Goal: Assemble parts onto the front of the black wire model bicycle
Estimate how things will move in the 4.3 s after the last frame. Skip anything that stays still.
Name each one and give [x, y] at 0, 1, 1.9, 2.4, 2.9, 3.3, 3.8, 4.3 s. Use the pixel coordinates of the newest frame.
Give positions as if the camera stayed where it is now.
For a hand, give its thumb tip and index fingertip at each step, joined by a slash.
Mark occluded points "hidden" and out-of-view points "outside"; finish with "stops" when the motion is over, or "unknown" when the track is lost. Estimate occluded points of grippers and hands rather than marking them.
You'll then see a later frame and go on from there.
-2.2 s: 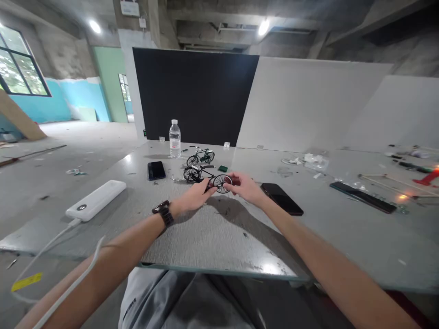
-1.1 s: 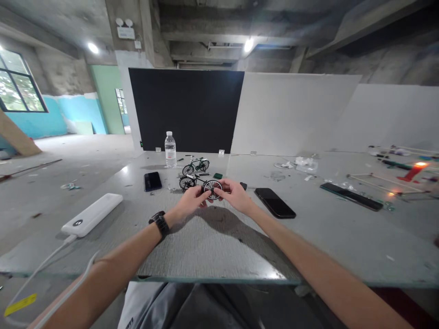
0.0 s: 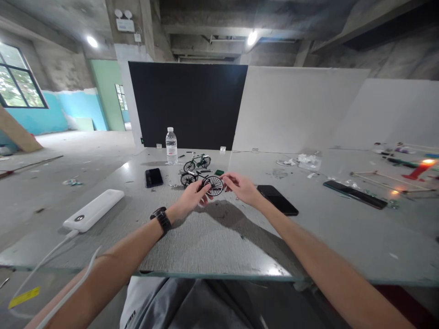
right hand: [222, 178]/[219, 181] [223, 222]/[223, 215] [219, 196]/[216, 198] [218, 183]/[216, 182] [216, 186]/[212, 186] [215, 189]/[209, 191] [214, 190]/[210, 191] [212, 192]/[215, 194]

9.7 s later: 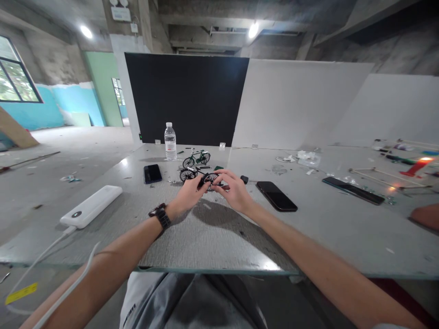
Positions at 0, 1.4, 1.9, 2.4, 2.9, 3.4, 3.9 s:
model bicycle spoked wheel: [211, 181] [212, 183] [214, 183] [214, 184] [214, 187] [213, 193] [213, 194]
black model bicycle fork with fender: [202, 181] [204, 183] [204, 183] [205, 184] [206, 185] [207, 188] [207, 189]
left hand: [209, 182]/[205, 188] [210, 186]/[206, 190] [209, 186]/[208, 190] [209, 187]/[208, 191] [209, 188]/[209, 192] [209, 193]/[208, 197] [209, 193]/[208, 198]
right hand: [212, 185]/[214, 187] [210, 188]/[214, 188] [210, 187]/[214, 178] [208, 189]/[212, 179] [208, 191]/[211, 181] [206, 196]/[208, 189] [207, 197]/[208, 190]

